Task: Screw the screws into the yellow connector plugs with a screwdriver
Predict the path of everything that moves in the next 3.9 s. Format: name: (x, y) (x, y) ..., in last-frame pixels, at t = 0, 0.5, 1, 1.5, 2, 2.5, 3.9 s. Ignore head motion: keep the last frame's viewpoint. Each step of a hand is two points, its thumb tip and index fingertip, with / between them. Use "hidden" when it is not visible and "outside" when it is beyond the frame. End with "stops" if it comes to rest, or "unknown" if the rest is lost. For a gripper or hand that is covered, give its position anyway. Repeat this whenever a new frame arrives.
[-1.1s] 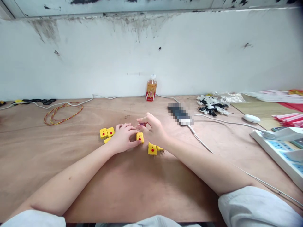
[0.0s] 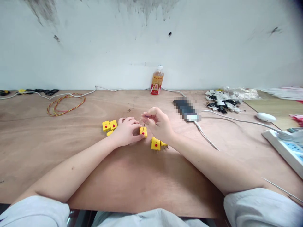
small purple-handled screwdriver: (145, 120) (142, 119) (145, 119) (144, 118) (146, 118) (144, 119) (151, 122)
yellow connector plug: (143, 132) (143, 131) (143, 131) (143, 132) (143, 132) (143, 132) (138, 127)
left hand: (144, 135)/(142, 130) (143, 135)/(141, 131) (144, 136)/(142, 131) (144, 136)/(142, 130) (144, 135)/(142, 129) (144, 135)/(141, 130) (140, 128)/(141, 122)
right hand: (143, 117)/(144, 116) (142, 117)/(140, 115) (142, 117)/(143, 117) (144, 117)/(140, 112) (142, 118)/(143, 114) (142, 117)/(146, 119) (152, 125)/(148, 123)

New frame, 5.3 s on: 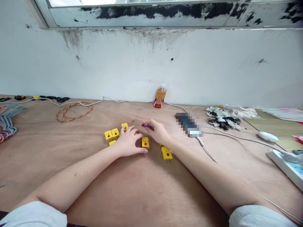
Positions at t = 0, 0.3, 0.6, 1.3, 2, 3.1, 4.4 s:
small purple-handled screwdriver: (146, 125) (144, 126) (146, 126) (157, 122) (153, 124) (150, 126) (151, 130)
left hand: (148, 152)/(144, 139) (148, 152)/(144, 139) (149, 152)/(144, 139) (146, 141)/(141, 136) (140, 133)/(141, 132) (141, 136)/(142, 136) (147, 148)/(146, 138)
right hand: (145, 128)/(144, 127) (144, 129)/(142, 128) (145, 128)/(144, 127) (158, 119)/(162, 118) (156, 121)/(159, 119) (151, 126)/(152, 116) (148, 132)/(150, 122)

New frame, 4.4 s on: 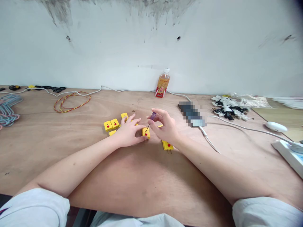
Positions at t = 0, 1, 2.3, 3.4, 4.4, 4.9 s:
right hand: (148, 122)/(151, 111) (150, 118)/(152, 114) (149, 118)/(148, 111) (149, 118)/(148, 117) stops

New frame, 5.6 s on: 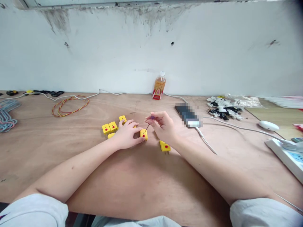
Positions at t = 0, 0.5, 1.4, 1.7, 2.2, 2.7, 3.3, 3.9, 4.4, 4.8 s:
small purple-handled screwdriver: (151, 121) (159, 116) (159, 116) (157, 117) (155, 118) (151, 123) (157, 113) (148, 115) (145, 116) (148, 113)
yellow connector plug: (135, 127) hidden hidden (127, 121) (120, 119) stops
yellow connector plug: (144, 134) (142, 132) (137, 133) (135, 130) hidden hidden hidden hidden hidden hidden
yellow connector plug: hidden (160, 132) (160, 132) (160, 132) (153, 135) (144, 137) (143, 133) stops
yellow connector plug: (106, 129) (106, 129) (106, 129) (102, 129) (98, 129) stops
yellow connector plug: (113, 126) (113, 126) (113, 126) (109, 126) stops
yellow connector plug: (122, 119) (122, 119) (122, 119) (119, 117) (115, 115) stops
left hand: (145, 138)/(143, 131) (143, 136)/(143, 128) (140, 137)/(140, 132) (136, 132)/(137, 127) (136, 131)/(138, 129) (146, 147)/(142, 136) (144, 140)/(141, 129) (145, 140)/(143, 129) stops
right hand: (149, 120)/(150, 115) (154, 113)/(155, 110) (154, 114)/(154, 110) (152, 115)/(152, 112) (153, 116)/(155, 112) (150, 120)/(154, 118) (161, 106)/(164, 109) (150, 118)/(149, 115) (148, 119)/(146, 116) (151, 115)/(152, 113)

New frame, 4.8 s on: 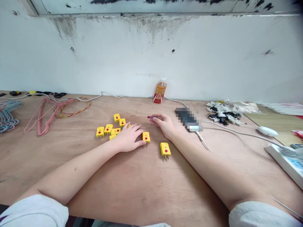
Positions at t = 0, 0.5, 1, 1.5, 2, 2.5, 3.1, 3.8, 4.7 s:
small purple-handled screwdriver: (149, 117) (153, 118) (152, 120) (152, 120) (153, 120) (153, 121) (153, 122) (150, 119) (153, 121)
left hand: (146, 142)/(144, 133) (140, 128)/(138, 124) (139, 128)/(138, 128) (140, 129)/(137, 129) (139, 129)/(136, 130) (138, 130)/(136, 131) (138, 132)/(136, 134) (138, 134)/(137, 136) (143, 141)/(145, 134)
right hand: (152, 118)/(153, 116) (157, 115)/(157, 113) (155, 116)/(155, 116) (156, 116)/(156, 116) (157, 116)/(158, 116) (155, 117)/(157, 116) (156, 118)/(157, 116) (151, 119)/(155, 112) (151, 124)/(154, 113)

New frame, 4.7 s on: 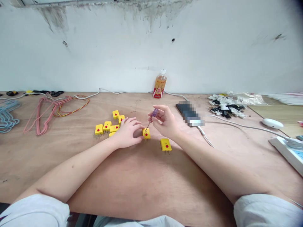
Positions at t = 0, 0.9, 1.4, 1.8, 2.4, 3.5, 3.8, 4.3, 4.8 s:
right hand: (151, 120)/(154, 108) (147, 123)/(145, 114) (145, 121)/(145, 112) (149, 117)/(149, 112) (147, 117)/(151, 118) (148, 119)/(148, 116) (146, 119)/(148, 119) stops

